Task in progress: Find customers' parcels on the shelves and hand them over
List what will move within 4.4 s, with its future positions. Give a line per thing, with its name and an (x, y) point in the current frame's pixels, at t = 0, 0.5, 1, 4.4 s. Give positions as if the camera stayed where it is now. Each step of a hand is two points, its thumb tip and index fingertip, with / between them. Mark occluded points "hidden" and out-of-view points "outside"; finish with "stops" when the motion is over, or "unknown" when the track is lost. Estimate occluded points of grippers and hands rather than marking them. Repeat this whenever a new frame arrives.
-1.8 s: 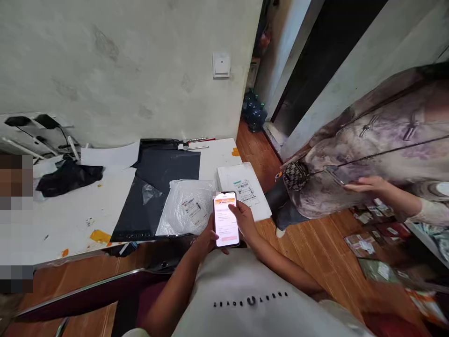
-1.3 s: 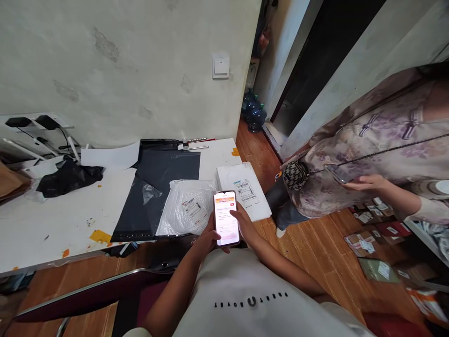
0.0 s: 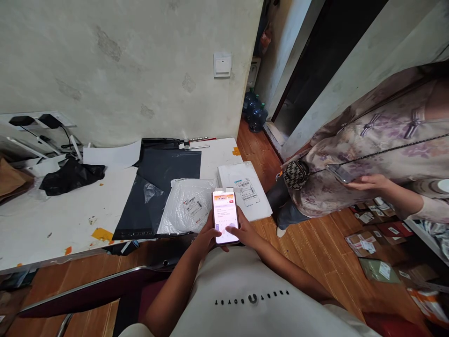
smartphone: (225, 217) (228, 218) (226, 217) outside
left hand: (222, 234)/(219, 205) (227, 243)/(221, 207) (222, 241)/(221, 204) unknown
right hand: (227, 228)/(227, 208) (235, 204)/(228, 207) (244, 214)/(237, 199) outside

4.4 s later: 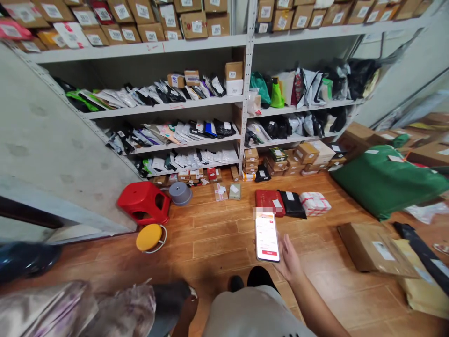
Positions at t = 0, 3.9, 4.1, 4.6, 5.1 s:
smartphone: (267, 236) hidden (191, 142) (185, 135) (185, 161)
cardboard box with red printed characters: hidden (177, 164) (170, 142) (157, 141) (136, 165)

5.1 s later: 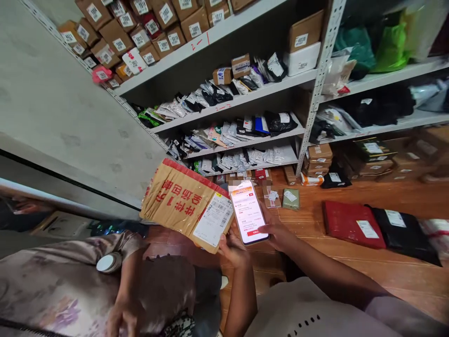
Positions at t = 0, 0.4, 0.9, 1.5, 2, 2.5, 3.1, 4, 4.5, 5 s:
smartphone: (248, 213) (279, 251) (361, 283) outside outside outside outside hidden hidden hidden
cardboard box with red printed characters: (188, 205) (185, 227) (229, 254) (282, 307) outside outside outside hidden hidden hidden
left hand: (223, 232)/(214, 221) (238, 265)/(225, 246) (286, 294)/(270, 273) outside/(317, 319) outside outside outside unknown
right hand: (256, 230)/(250, 198) (296, 296)/(275, 224) outside/(344, 245) outside/(443, 292) outside unknown

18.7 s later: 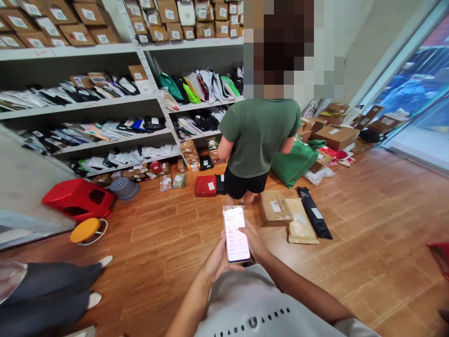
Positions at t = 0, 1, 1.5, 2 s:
left hand: (226, 233)/(231, 225) (215, 235)/(218, 223) (222, 236)/(224, 223) (224, 236)/(224, 224)
right hand: (239, 229)/(236, 222) (232, 223)/(228, 221) (229, 216)/(231, 212) (235, 217)/(235, 213)

